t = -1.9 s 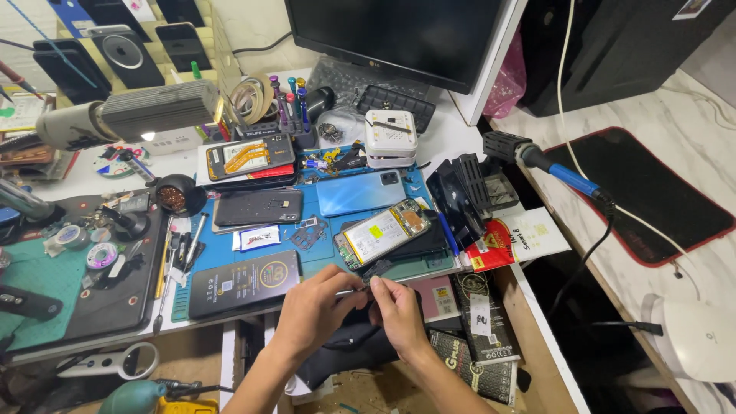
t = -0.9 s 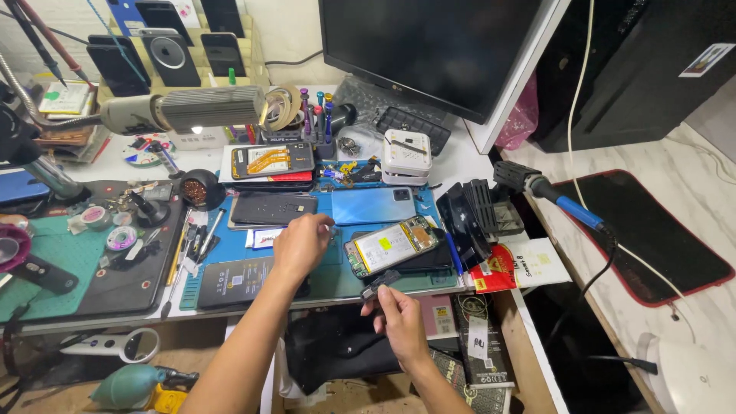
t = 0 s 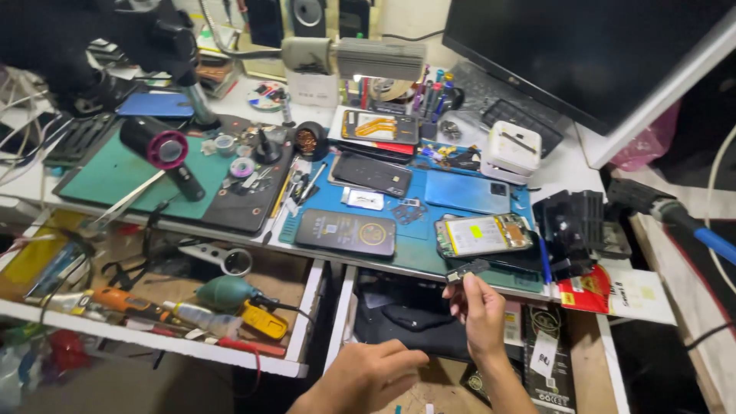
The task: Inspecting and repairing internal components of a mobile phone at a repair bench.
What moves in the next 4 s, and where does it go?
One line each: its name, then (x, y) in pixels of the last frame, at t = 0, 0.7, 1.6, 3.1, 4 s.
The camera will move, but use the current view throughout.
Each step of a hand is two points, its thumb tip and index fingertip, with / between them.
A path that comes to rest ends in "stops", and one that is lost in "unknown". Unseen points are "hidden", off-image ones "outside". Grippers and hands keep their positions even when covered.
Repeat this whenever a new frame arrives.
small black phone speaker cover: (467, 271) (455, 278) (448, 280) (450, 280) (445, 289)
left hand: (411, 375)/(424, 361) (324, 358)/(335, 332) (349, 340)/(348, 339) (423, 292)/(394, 284) (415, 302)/(423, 297)
right hand: (468, 275)/(451, 294) (460, 286)/(469, 313) (451, 284)/(450, 314) (441, 291)/(421, 297) (444, 297)/(445, 304)

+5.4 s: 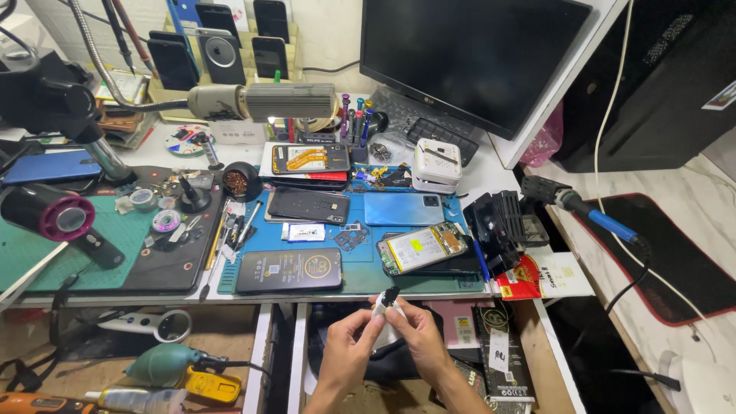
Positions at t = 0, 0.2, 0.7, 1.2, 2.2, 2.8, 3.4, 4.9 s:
small black phone speaker cover: (389, 298) (392, 300) (375, 302) (365, 305) (387, 281) (391, 292) (409, 294) (401, 310)
white cleaning cloth: (383, 323) (383, 327) (384, 324) (387, 317) (389, 315) (393, 319) (378, 302) (212, 367)
left hand: (381, 317)/(388, 329) (383, 322)/(383, 339) (386, 319)/(387, 332) (389, 315)/(387, 331) (387, 319)/(394, 317) (390, 321)/(396, 320) (371, 309)/(377, 302) (227, 366)/(207, 349)
right hand: (386, 310)/(371, 308) (384, 313)/(371, 313) (391, 311)/(378, 312) (402, 305)/(395, 298) (392, 312)/(387, 310) (407, 299)/(392, 291) (422, 294)/(421, 295) (427, 284)/(425, 283)

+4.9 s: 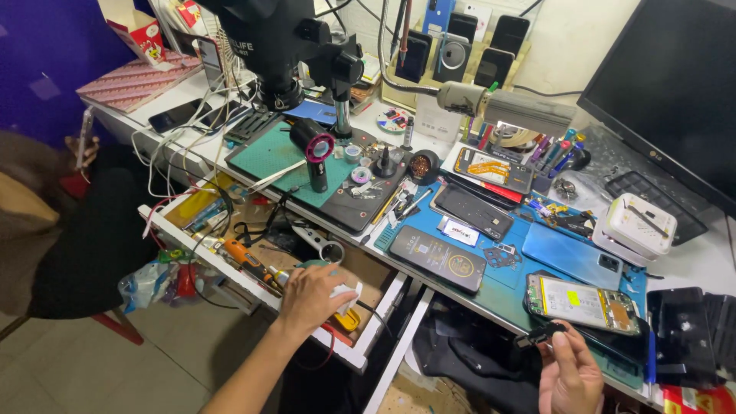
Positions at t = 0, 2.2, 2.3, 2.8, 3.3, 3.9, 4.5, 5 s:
small black phone speaker cover: (538, 336) hidden hidden (547, 303) stops
right hand: (559, 339)/(557, 336) (611, 361)/(616, 345) (636, 365)/(640, 350) (539, 360)/(532, 349) (529, 363)/(518, 352) (524, 358)/(514, 347) (546, 357)/(538, 347) (560, 357)/(558, 342)

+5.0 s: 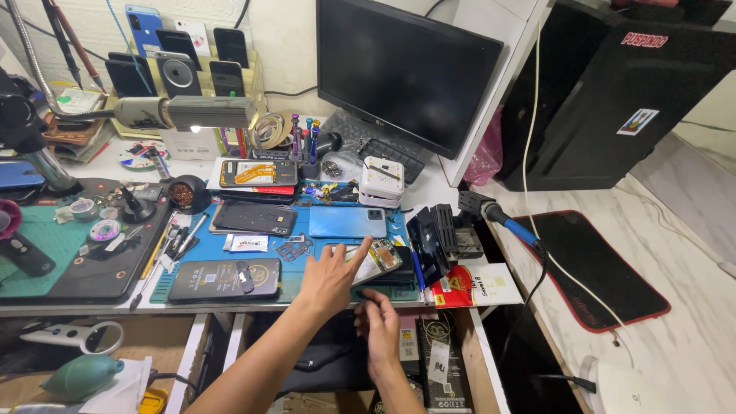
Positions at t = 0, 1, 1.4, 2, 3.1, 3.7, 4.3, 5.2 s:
opened phone with exposed battery: (368, 263) (344, 295) (315, 306) (321, 327) (370, 303) (374, 303) (387, 293) (344, 289)
small black phone speaker cover: (245, 276) (245, 276) (245, 276) (245, 276) (235, 277) (235, 290) (290, 283) (264, 280)
left hand: (348, 291)/(371, 237) (353, 340)/(332, 259) (310, 319)/(320, 316) (319, 343)/(329, 339) (245, 296)/(253, 267) (229, 298)/(230, 287) (308, 302)/(326, 294) (319, 310)/(313, 294)
right hand: (366, 303)/(362, 292) (351, 309)/(359, 302) (342, 322)/(348, 311) (335, 337)/(322, 322) (375, 300)/(366, 279) (377, 299)/(367, 280) (391, 296)/(389, 276) (364, 297)/(370, 275)

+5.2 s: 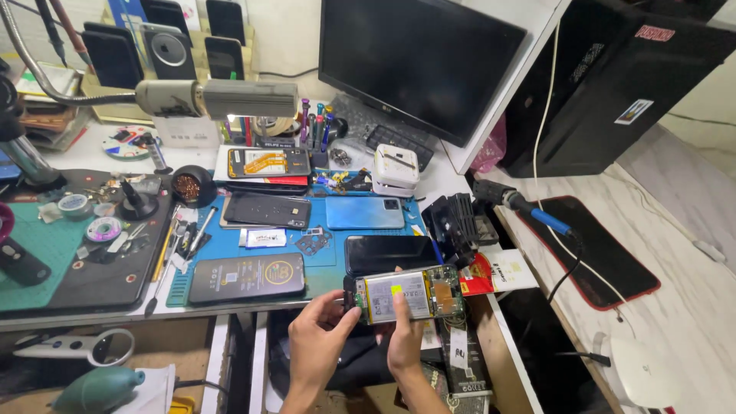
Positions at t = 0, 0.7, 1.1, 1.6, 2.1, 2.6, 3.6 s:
small black phone speaker cover: (350, 298) (352, 304) (350, 307) (353, 318) (354, 317) (356, 313) (362, 313)
left hand: (357, 315)/(347, 298) (362, 319)/(347, 299) (356, 314)/(343, 298) (355, 314)/(351, 300) (348, 309)/(347, 292) (367, 344)/(350, 282) (374, 348)/(347, 280)
right hand: (400, 299)/(400, 275) (392, 303)/(392, 278) (392, 303)/(391, 278) (391, 299)/(381, 278) (392, 298)/(381, 278) (394, 298)/(384, 277) (402, 296)/(401, 279)

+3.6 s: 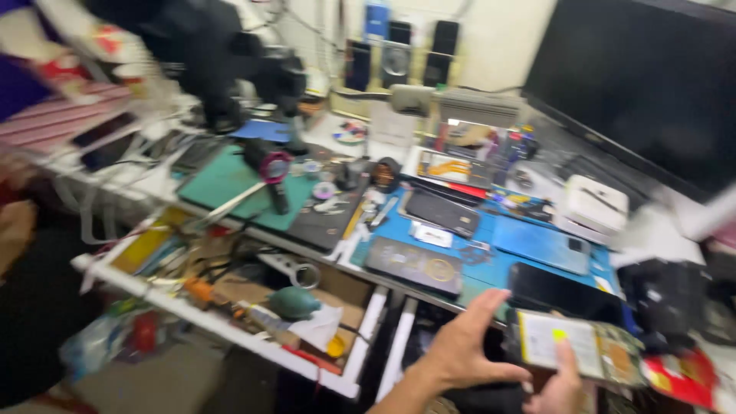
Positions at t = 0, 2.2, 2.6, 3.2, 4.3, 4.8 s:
opened phone with exposed battery: (572, 346) (563, 348) (558, 341) (548, 344) (545, 342) (535, 341)
small black phone speaker cover: (512, 335) (505, 340) (501, 335) (493, 336) (500, 338) (493, 343)
left hand: (524, 374)/(510, 294) (512, 372)/(505, 309) (504, 367)/(497, 307) (502, 367)/(495, 311) (489, 333)/(497, 309) (480, 317)/(472, 351)

